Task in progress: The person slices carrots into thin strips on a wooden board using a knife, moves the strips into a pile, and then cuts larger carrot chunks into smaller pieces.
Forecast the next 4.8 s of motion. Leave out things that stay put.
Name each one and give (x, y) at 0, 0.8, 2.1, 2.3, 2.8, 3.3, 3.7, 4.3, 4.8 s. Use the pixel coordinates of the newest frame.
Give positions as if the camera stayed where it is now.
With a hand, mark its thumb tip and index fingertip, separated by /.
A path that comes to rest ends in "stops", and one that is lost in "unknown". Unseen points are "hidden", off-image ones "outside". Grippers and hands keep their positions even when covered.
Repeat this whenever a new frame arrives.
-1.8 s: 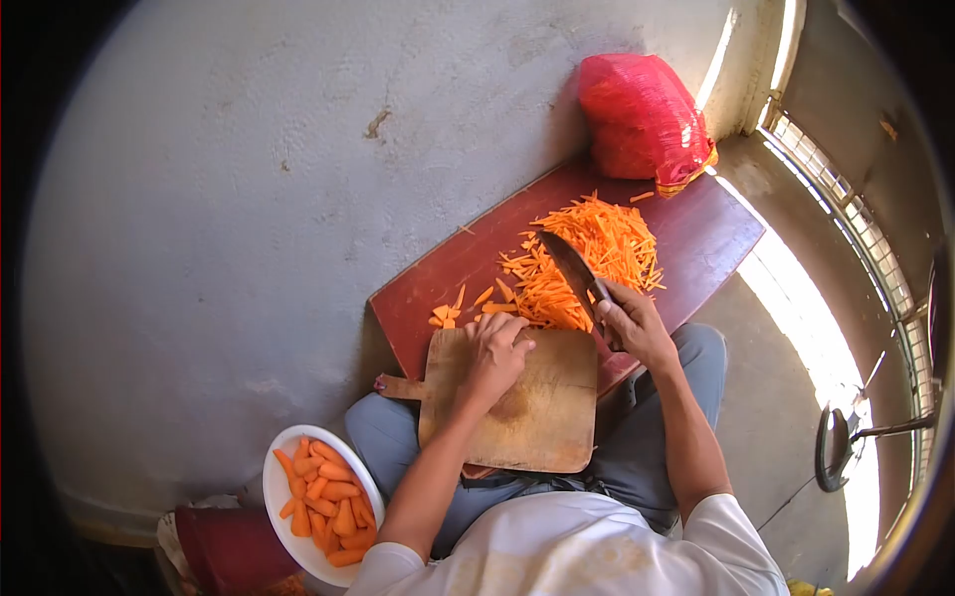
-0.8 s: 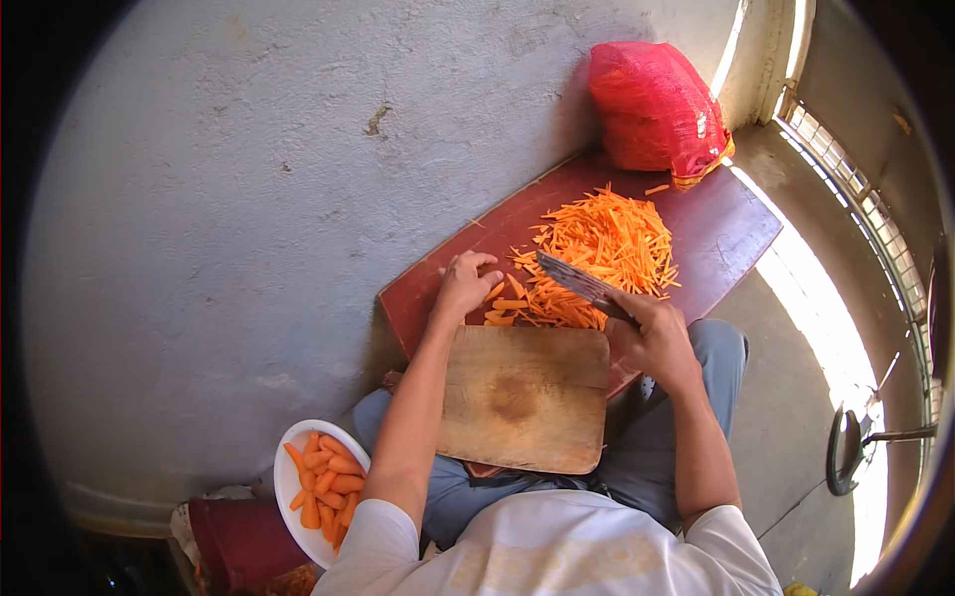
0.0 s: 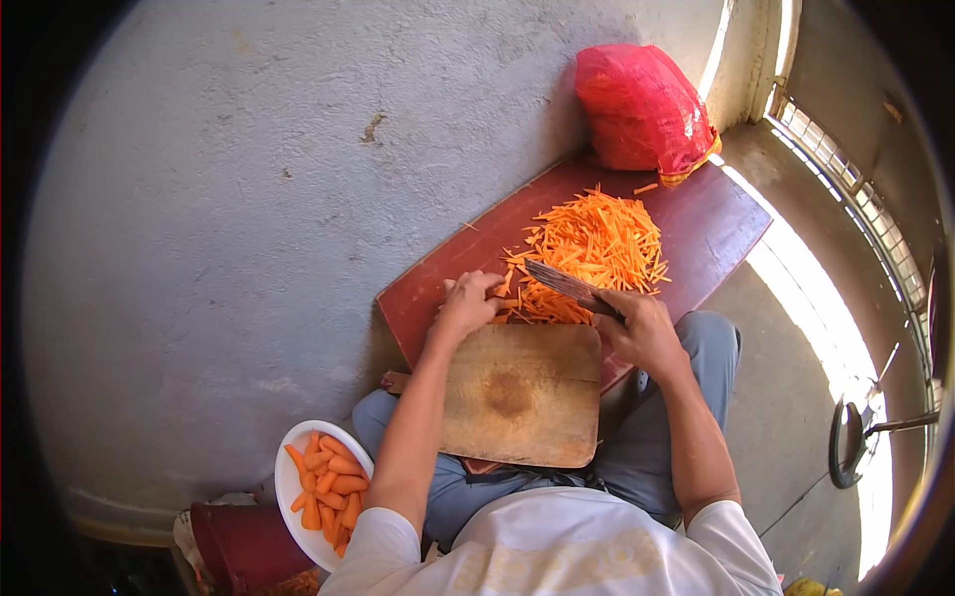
wide-bladed kitchen knife: (569, 288) (533, 332) (520, 376) (529, 380) (510, 384) (511, 383) (517, 402) (499, 378) (496, 382)
small bunch of carrot slices: (503, 304) (486, 361) (499, 381) (499, 381) (501, 385) (505, 386) (503, 384) (502, 389) (500, 393)
left hand: (493, 298)/(497, 277) (490, 364)/(484, 349) (506, 401)/(500, 383) (504, 398)/(500, 380) (507, 395)/(509, 386) stops
right hand: (602, 322)/(597, 302) (566, 360)/(560, 337) (543, 407)/(543, 379) (547, 411)/(548, 384) (534, 418)/(532, 390) (533, 414)/(529, 387) (537, 443)/(536, 410) (521, 417)/(518, 394) (520, 422)/(518, 401)

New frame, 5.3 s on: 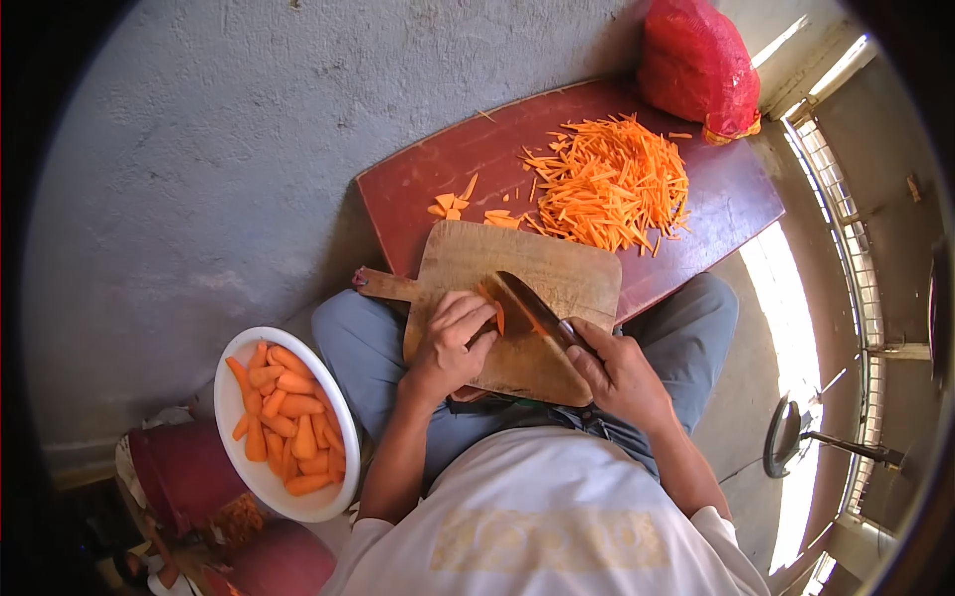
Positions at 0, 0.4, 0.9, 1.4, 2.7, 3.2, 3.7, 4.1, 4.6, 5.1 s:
wide-bladed kitchen knife: (537, 311) (587, 239) (600, 248) (596, 259) (548, 341) (527, 316) (544, 307) (554, 320) (526, 308) (516, 316)
small bunch of carrot slices: (497, 317) (498, 317) (499, 317) (500, 317) (516, 312) (512, 315) (517, 309) (484, 298) (500, 315) (502, 320)
left hand: (493, 332)/(496, 306) (555, 307)/(557, 276) (564, 273)/(569, 247) (488, 334)/(493, 303) (505, 332)/(518, 310) (505, 332)/(518, 315) (507, 320)/(513, 310) (496, 325)/(499, 315) (492, 325)/(502, 314) (499, 335)/(509, 316)
right hand: (574, 347)/(566, 322) (608, 265)/(607, 242) (623, 286)/(614, 265) (621, 288)/(617, 271) (575, 385)/(572, 362) (559, 364)/(555, 342) (573, 350)/(569, 326) (591, 352)/(587, 331) (559, 347)/(555, 317) (543, 369)/(542, 337)

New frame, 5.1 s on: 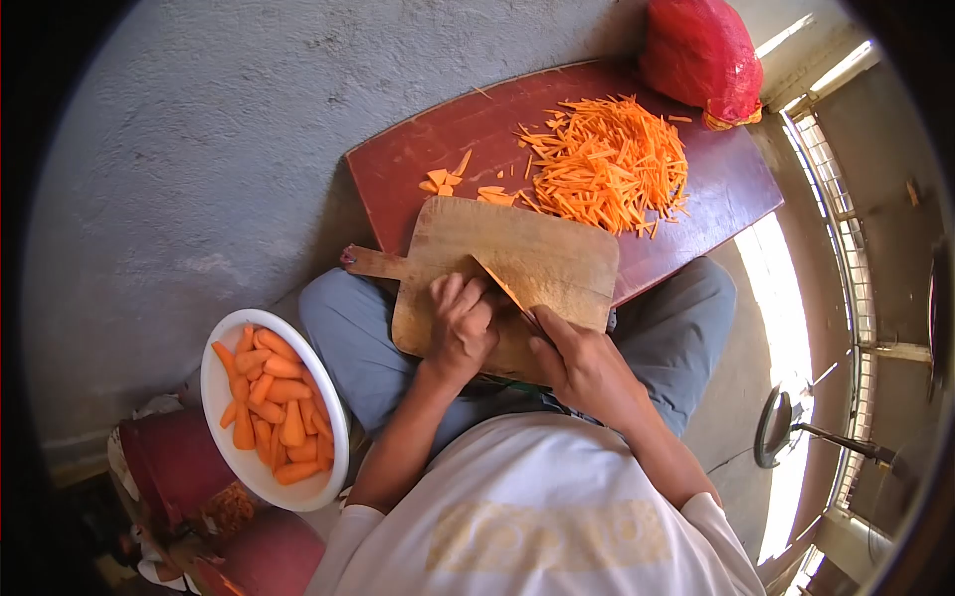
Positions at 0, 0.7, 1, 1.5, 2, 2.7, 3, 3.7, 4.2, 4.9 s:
wide-bladed kitchen knife: (510, 295) (502, 290) (496, 284) (534, 285) (615, 214) (582, 240) (556, 280) (548, 297) (540, 292) (531, 293)
small carrot chunk: (439, 177) (439, 177) (439, 177) (439, 177) (439, 177) (490, 230) (521, 284) (519, 289) stops
left hand: (492, 315)/(503, 295) (492, 309)/(501, 294) (493, 303)/(495, 298) (473, 296)/(472, 297) (446, 196)/(437, 181) (488, 237)/(493, 218) (520, 304)/(526, 295) (505, 317)/(522, 291) (500, 302)/(523, 279) (502, 298)/(518, 284)
right hand: (539, 351)/(538, 317) (531, 338)/(527, 310) (526, 327)/(520, 297) (574, 310)/(564, 291) (652, 222)/(628, 210) (604, 263)/(587, 251) (581, 320)/(573, 294) (571, 356)/(570, 326) (568, 344)/(567, 318) (557, 346)/(553, 316)

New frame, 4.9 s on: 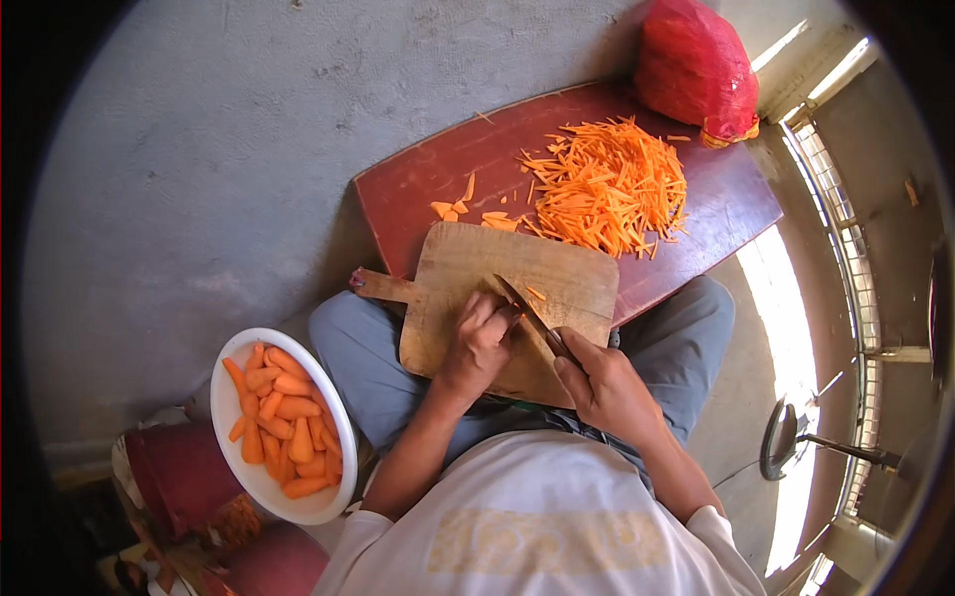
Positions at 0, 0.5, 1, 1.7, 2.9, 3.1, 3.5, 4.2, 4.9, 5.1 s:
wide-bladed kitchen knife: (533, 317) (522, 309) (538, 313) (585, 260) (551, 332) (550, 338) (536, 321) (532, 321) (516, 308) (517, 313)
small carrot chunk: (451, 216) (451, 216) (451, 216) (446, 207) (510, 303) (511, 306) (506, 304) (503, 302) (501, 312) (501, 314)
left hand: (506, 321)/(521, 307) (504, 321)/(503, 319) (492, 319)/(492, 317) (455, 210)/(444, 193) (500, 321)/(515, 307) (500, 327)/(515, 306) (495, 324)/(515, 300) (490, 317)/(507, 302) (489, 323)/(498, 307) (490, 325)/(499, 308)
right hand: (558, 367)/(554, 339) (549, 358)/(544, 330) (562, 366)/(557, 342) (606, 294)/(598, 279) (575, 374)/(572, 353) (574, 384)/(572, 356) (558, 370)/(554, 344) (558, 366)/(551, 342) (545, 349)/(543, 326) (546, 357)/(544, 337)

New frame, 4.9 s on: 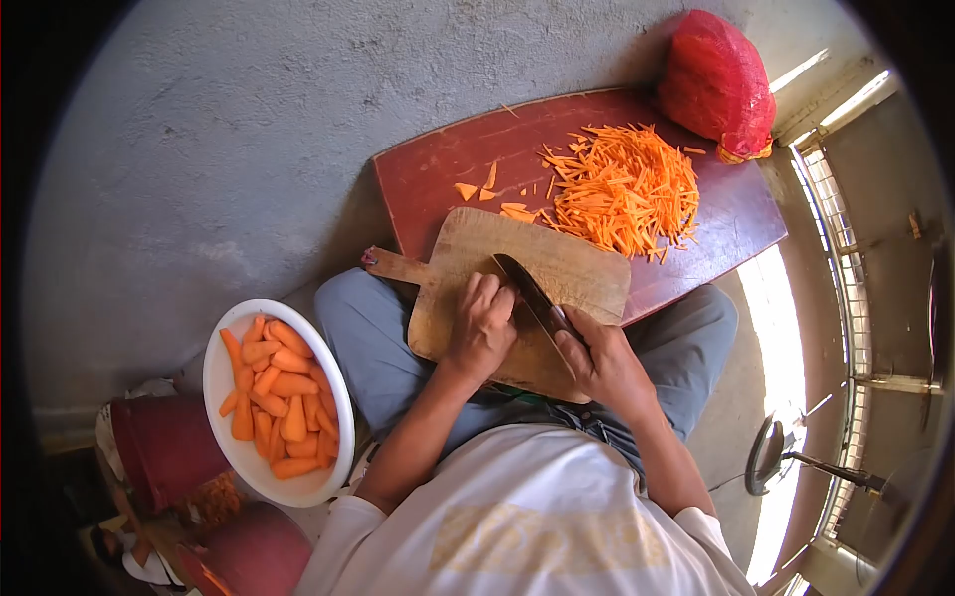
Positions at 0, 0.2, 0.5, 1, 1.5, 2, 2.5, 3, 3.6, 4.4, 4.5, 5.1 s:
wide-bladed kitchen knife: (534, 297) (535, 301) (530, 294) (547, 319) (611, 244) (615, 254) (583, 292) (572, 289) (567, 322) (558, 309) stops
flat carrot slices: (516, 212) (516, 212) (516, 212) (516, 212) (516, 212) (518, 203) (519, 255) (527, 266) (532, 290) stops
left hand: (502, 311)/(513, 296) (503, 313)/(514, 297) (501, 310)/(510, 295) (493, 288)/(496, 280) (524, 214)/(510, 191) (521, 206)/(513, 194) (517, 241)/(512, 232) (505, 269)/(512, 255) (518, 303)/(532, 290) stops
right hand: (560, 339)/(559, 316) (561, 347)/(559, 328) (558, 335)/(556, 320) (579, 352)/(574, 332) (633, 275)/(620, 262) (627, 293)/(620, 276) (608, 334)/(599, 318) (590, 329)/(585, 310) (586, 375)/(585, 341) (576, 358)/(578, 342) stops

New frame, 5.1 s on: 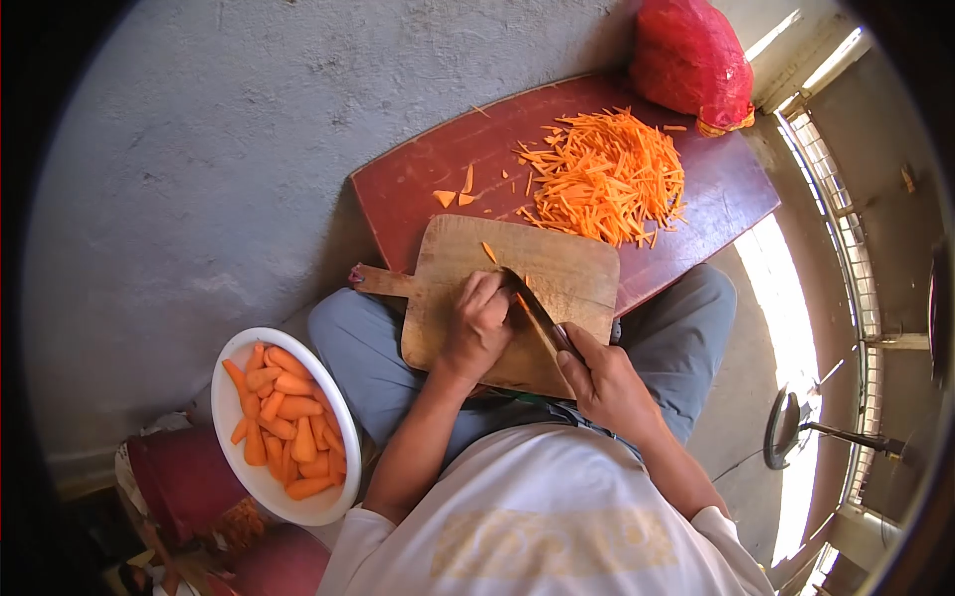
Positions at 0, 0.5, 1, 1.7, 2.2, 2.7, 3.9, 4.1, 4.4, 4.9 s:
wide-bladed kitchen knife: (539, 313) (528, 297) (530, 300) (560, 325) (554, 324) (563, 300) (587, 235) (557, 306) (555, 328) (531, 307)
flat carrot slices: (516, 298) (512, 300) (513, 302) (506, 290) (504, 295) (488, 274) (513, 293) stops
left hand: (500, 307)/(514, 294) (502, 311)/(511, 302) (501, 311)/(509, 300) (497, 303)/(495, 293) (494, 307)/(493, 303) (485, 278)/(485, 268) (506, 313)/(512, 306) (499, 316)/(510, 304) (497, 319)/(509, 306) (504, 333)/(507, 321)
right hand: (561, 359)/(564, 345) (553, 341)/(555, 327) (556, 339)/(553, 326) (597, 360)/(590, 344) (595, 356)/(588, 341) (593, 341)/(587, 315) (615, 255)/(607, 240) (592, 343)/(584, 317) (584, 373)/(578, 344) (560, 359)/(558, 335)

